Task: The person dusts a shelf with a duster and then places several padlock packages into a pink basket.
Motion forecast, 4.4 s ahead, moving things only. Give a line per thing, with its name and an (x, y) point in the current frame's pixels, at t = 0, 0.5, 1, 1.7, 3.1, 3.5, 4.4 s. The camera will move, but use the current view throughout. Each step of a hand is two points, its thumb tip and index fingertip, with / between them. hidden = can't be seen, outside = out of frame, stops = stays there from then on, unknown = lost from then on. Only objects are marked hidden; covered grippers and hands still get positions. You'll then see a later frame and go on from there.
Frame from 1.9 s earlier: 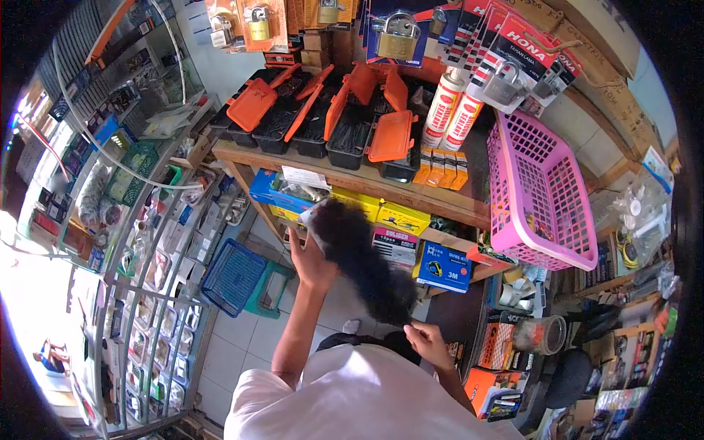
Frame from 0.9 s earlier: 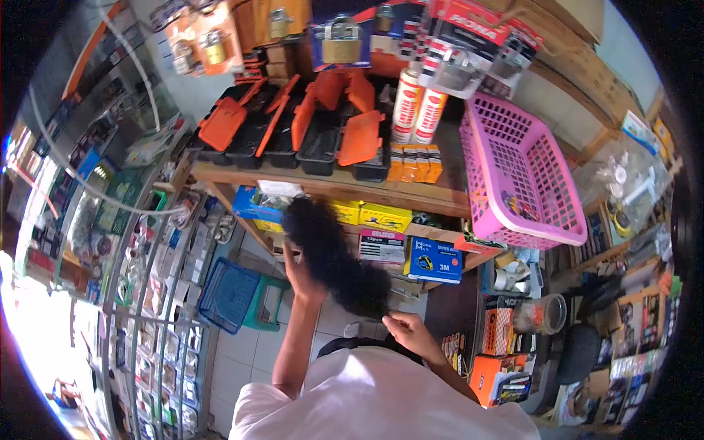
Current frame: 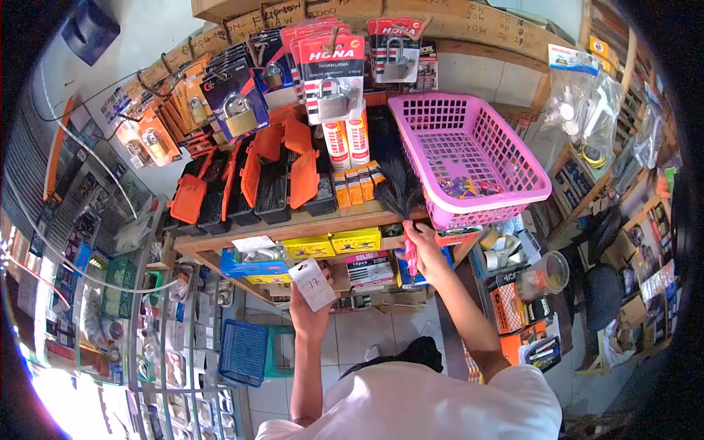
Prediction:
red HONA padlock package: (312, 285) (379, 239) (424, 61) (426, 61) (398, 57) stops
red HONA padlock package: hidden hidden hidden hidden (488, 201) (492, 201) (507, 215)
left hand: (292, 284)/(310, 267) (372, 242)/(364, 207) (456, 150)/(436, 65) (453, 172)/(442, 88) (452, 264)/(462, 218) (455, 257)/(454, 221) (475, 284)/(480, 227)
right hand: (409, 230)/(411, 228) (383, 280)/(386, 241) (448, 83)/(429, 80) (462, 76)/(435, 83) (491, 205)/(484, 192) (492, 192)/(490, 182) (513, 240)/(518, 223)

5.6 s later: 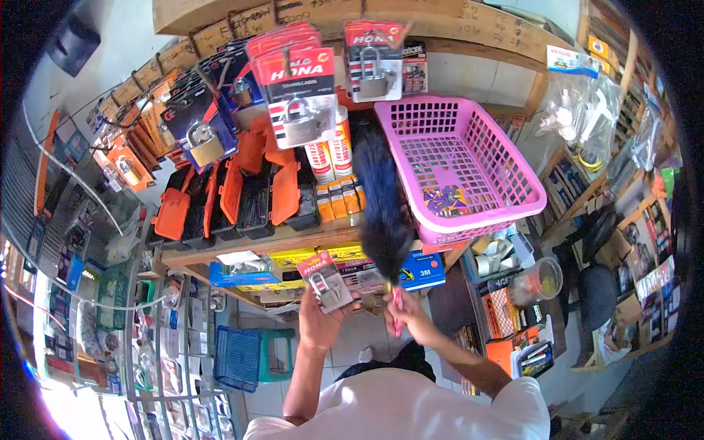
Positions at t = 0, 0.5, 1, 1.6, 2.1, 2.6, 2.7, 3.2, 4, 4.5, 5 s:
black feather duster with pink handle: (384, 214) (331, 304) (326, 305) (336, 286) (331, 292) (320, 308) (323, 300) (325, 293) (329, 303) (319, 318) (325, 308)
red HONA padlock package: (326, 282) hidden hidden (286, 281) (288, 286) hidden hidden hidden (283, 292) (294, 275) hidden
left hand: (306, 285)/(335, 275) (288, 274)/(299, 256) (271, 277)/(290, 257) (279, 280)/(292, 265) (281, 280)/(294, 264) (282, 285)/(299, 268) (279, 286)/(297, 269) (302, 296)/(323, 281) (275, 289)/(290, 272) (280, 292)/(298, 276) (283, 290)/(301, 273)
right hand: (391, 305)/(386, 300) (399, 363)/(396, 346) (397, 359)/(395, 341) (395, 359)/(393, 342) (397, 354)/(395, 340) (393, 357)/(388, 342) (394, 356)/(391, 339) (391, 353)/(387, 338) (398, 360)/(392, 347) stops

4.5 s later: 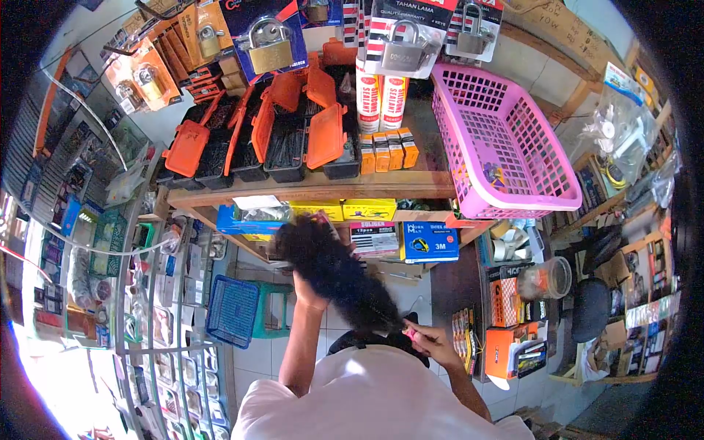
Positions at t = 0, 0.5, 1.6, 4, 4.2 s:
black feather duster with pink handle: (341, 278) (349, 268) (365, 263) (374, 272) (378, 265)
red HONA padlock package: (323, 228) hidden (316, 251) hidden (335, 264)
left hand: (305, 245)/(327, 229) (309, 243)/(331, 227) (302, 246)/(319, 231) (319, 250)/(338, 238) (323, 251)/(341, 239)
right hand: (414, 337)/(406, 323) (418, 332)/(410, 318) (425, 330)/(417, 318) (450, 319)/(439, 315) (452, 317)/(441, 313)

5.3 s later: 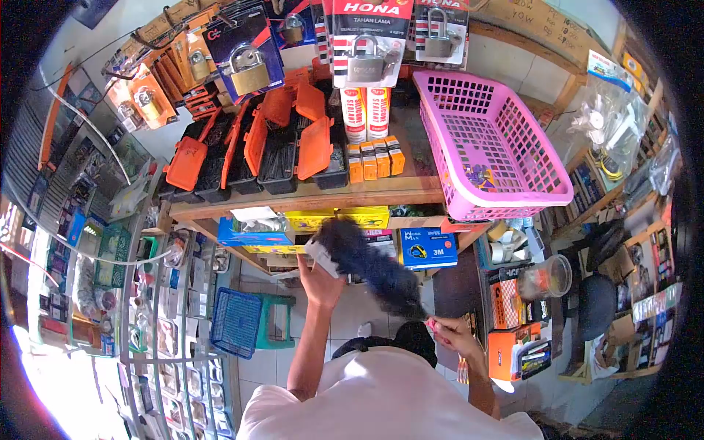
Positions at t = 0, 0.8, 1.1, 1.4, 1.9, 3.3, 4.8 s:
black feather duster with pink handle: (373, 269) (380, 281) (413, 272) (425, 274) (416, 266) (436, 165) (436, 165)
red HONA padlock package: (322, 255) hidden hidden hidden (358, 230) (352, 246) (454, 49)
left hand: (301, 255)/(327, 238) (319, 245)/(342, 224) (352, 219)/(386, 205) (367, 221)/(407, 204) (343, 220)/(381, 205) (337, 245)/(345, 235) (516, 144)/(442, 39)
right hand: (437, 326)/(427, 320) (451, 331)/(442, 320) (466, 339)/(456, 330) (467, 344)/(460, 334) (454, 337)/(445, 327) (425, 300)/(419, 306) (487, 70)/(466, 72)

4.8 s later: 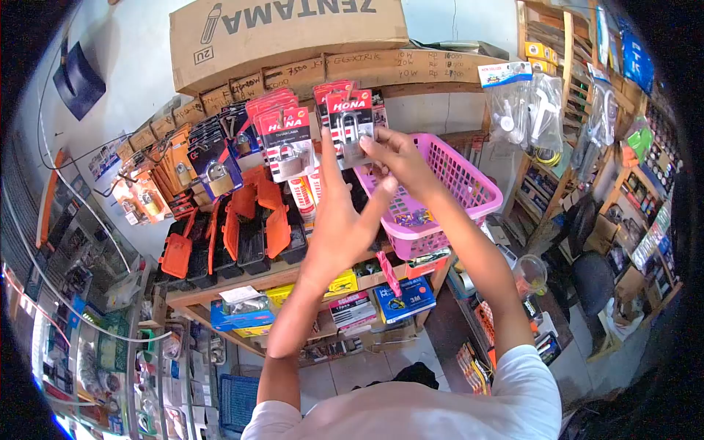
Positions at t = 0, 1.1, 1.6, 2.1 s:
red HONA padlock package: (352, 129) (332, 121) hidden hidden
left hand: (385, 182)/(325, 135) (431, 251)/(420, 212) (433, 236)/(410, 227) (437, 232)/(409, 230)
right hand: (365, 140)/(356, 145) (402, 161)/(399, 154) (433, 215)/(433, 212) (433, 211)/(429, 210)

